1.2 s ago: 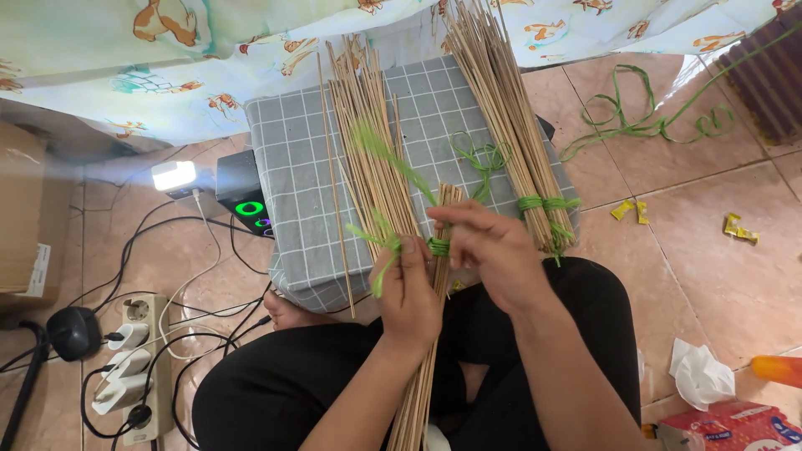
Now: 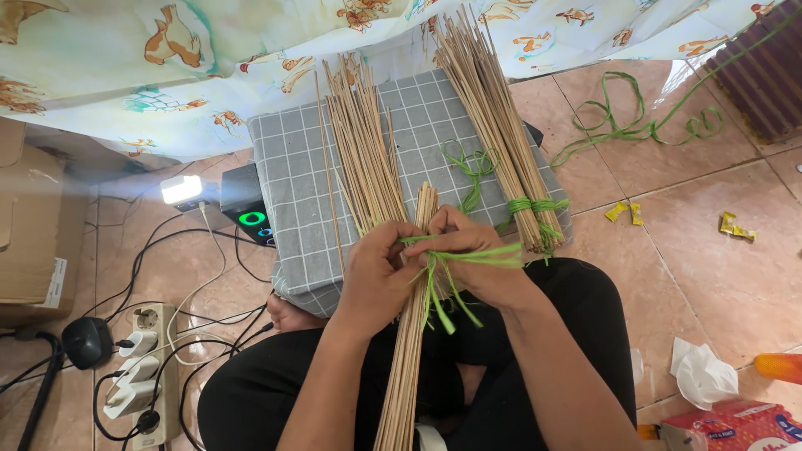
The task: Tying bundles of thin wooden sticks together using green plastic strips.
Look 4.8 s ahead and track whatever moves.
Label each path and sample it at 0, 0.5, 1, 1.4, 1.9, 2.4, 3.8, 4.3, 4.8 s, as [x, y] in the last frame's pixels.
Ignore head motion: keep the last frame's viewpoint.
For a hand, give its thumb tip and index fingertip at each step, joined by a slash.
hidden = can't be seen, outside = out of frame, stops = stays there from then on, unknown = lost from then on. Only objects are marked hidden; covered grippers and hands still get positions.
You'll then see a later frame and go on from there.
wooden stick bundle with green tie: [409, 345] [406, 346] [404, 345] [397, 344] [401, 345] [392, 346] [430, 329] [599, 168] [512, 146]
green plastic strip: [429, 251] [430, 239] [421, 244] [411, 246] [414, 251] [407, 242] [454, 213] [624, 283] [593, 270]
left hand: [423, 253]/[424, 242] [417, 238]/[424, 234] [417, 251]/[420, 253] [400, 248]/[410, 251] [411, 248]/[414, 247] [398, 241]/[403, 242] [365, 231]/[343, 199] [352, 236]/[338, 215] [372, 245]/[350, 230]
right hand: [421, 252]/[414, 245] [433, 222]/[431, 224] [433, 247]/[459, 171] [424, 261]/[460, 194] [429, 254]/[426, 268] [423, 248]/[415, 250] [453, 250]/[445, 248] [612, 256]/[635, 222] [527, 184]/[544, 158]

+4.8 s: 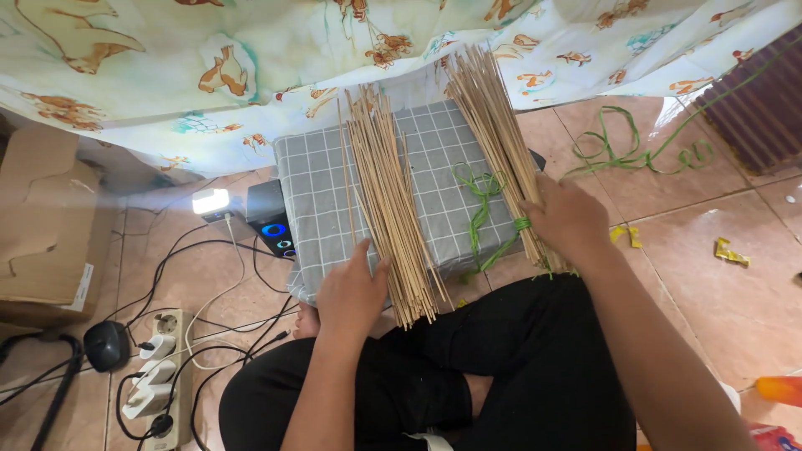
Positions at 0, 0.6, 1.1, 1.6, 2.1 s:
bunch of loose wooden sticks: [390, 203] [390, 203] [371, 206] [376, 205] [383, 205]
green plastic strip: [592, 283] [553, 266] stops
left hand: [385, 260]/[363, 246] [358, 275]/[342, 255] [380, 273]/[377, 256] [369, 268]/[374, 254] [372, 265]/[379, 261]
right hand: [528, 204]/[544, 180] [417, 261]/[432, 235] [395, 263]/[405, 242] [388, 274]/[403, 240] [385, 279]/[405, 240]

